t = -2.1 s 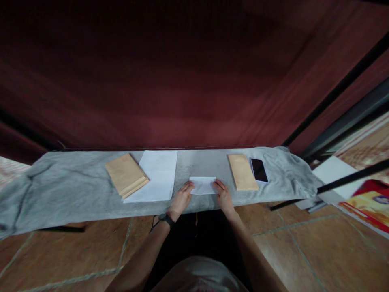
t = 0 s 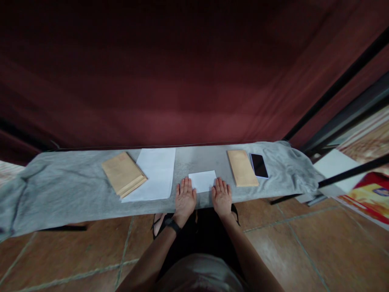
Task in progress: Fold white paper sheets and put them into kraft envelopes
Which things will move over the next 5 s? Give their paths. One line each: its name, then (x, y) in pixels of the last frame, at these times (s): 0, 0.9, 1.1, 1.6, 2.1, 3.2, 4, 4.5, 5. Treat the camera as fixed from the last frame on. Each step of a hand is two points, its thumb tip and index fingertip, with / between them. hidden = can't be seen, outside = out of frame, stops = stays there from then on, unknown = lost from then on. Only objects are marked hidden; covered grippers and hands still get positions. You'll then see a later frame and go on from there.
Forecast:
left hand: (193, 191)/(190, 180) (199, 188)/(200, 177) (200, 189)/(201, 178) (197, 186)/(193, 175) (192, 185)/(187, 175) (199, 184)/(199, 174) (195, 184)/(189, 175) (172, 189)/(171, 179) (127, 189)/(127, 186)
right hand: (214, 189)/(217, 180) (207, 186)/(206, 177) (202, 185)/(201, 178) (206, 183)/(207, 174) (211, 182)/(215, 173) (201, 181)/(202, 174) (210, 180)/(213, 172) (215, 181)/(217, 173) (214, 182)/(215, 174)

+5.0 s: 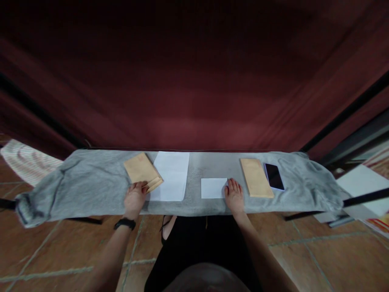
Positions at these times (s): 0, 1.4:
kraft envelope: (142, 171) (196, 206)
left hand: (145, 187)/(146, 185) (199, 228)/(205, 192)
right hand: (227, 188)/(228, 180) (213, 212)/(207, 205)

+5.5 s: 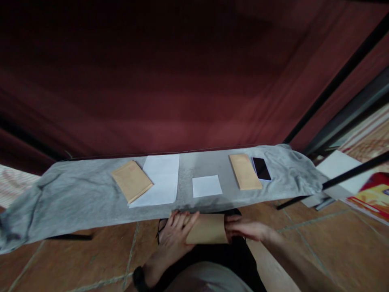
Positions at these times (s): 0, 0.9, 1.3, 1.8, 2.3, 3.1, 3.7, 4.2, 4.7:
folded white paper sheet: (207, 186) (205, 186) (211, 179) (209, 193) (211, 196) (208, 194) hidden hidden hidden
kraft envelope: (202, 228) (176, 204) (176, 205) (177, 207) (178, 207) (190, 205) (193, 203) (195, 201) (198, 179)
left hand: (191, 237)/(198, 214) (171, 215)/(165, 197) (170, 218)/(163, 198) (173, 219)/(165, 199) (173, 219)/(166, 198) (185, 218)/(181, 194) (188, 215)/(185, 192) (190, 211)/(187, 190) (197, 197)/(189, 189)

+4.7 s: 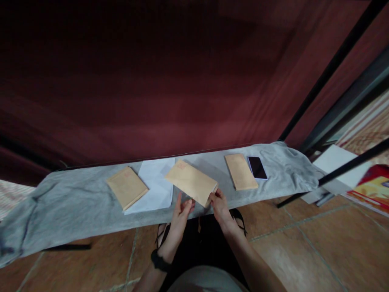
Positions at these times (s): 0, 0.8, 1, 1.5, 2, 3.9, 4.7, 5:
kraft envelope: (192, 182) (196, 174) (196, 177) stops
left hand: (191, 201)/(183, 192) (192, 184)/(193, 177) (190, 186)/(187, 176) (199, 176)/(199, 167) (202, 175)/(202, 167) unknown
right hand: (208, 194)/(209, 190) (217, 185)/(216, 182) (212, 189)/(207, 183) (205, 193)/(200, 188) (206, 192)/(200, 189) (200, 173)/(198, 167) stops

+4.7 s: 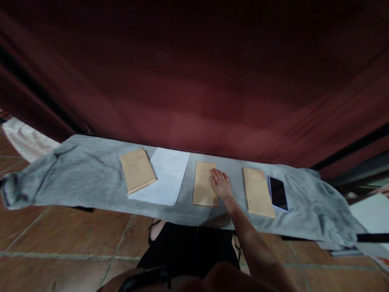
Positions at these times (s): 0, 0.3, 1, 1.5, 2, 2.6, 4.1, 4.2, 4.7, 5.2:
right hand: (212, 178)/(211, 171) (213, 179)/(211, 171) (217, 186)/(213, 180) (221, 186)/(215, 183) (223, 186)/(218, 183) (223, 186)/(217, 184) (212, 187)/(209, 178) (211, 185)/(209, 176) (208, 186)/(208, 175) (208, 200)/(205, 188)

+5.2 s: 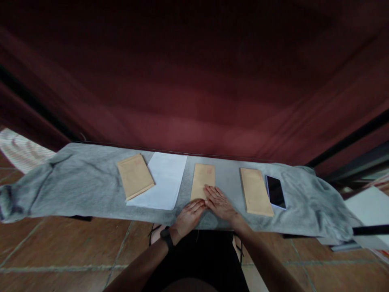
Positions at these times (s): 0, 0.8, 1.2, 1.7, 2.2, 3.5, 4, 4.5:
right hand: (207, 203)/(203, 191) (212, 196)/(207, 189) (203, 182)/(204, 173) (196, 185)/(194, 176) (195, 193)/(191, 186) (199, 192)/(194, 185) (207, 182)/(207, 174) (207, 190)/(206, 182)

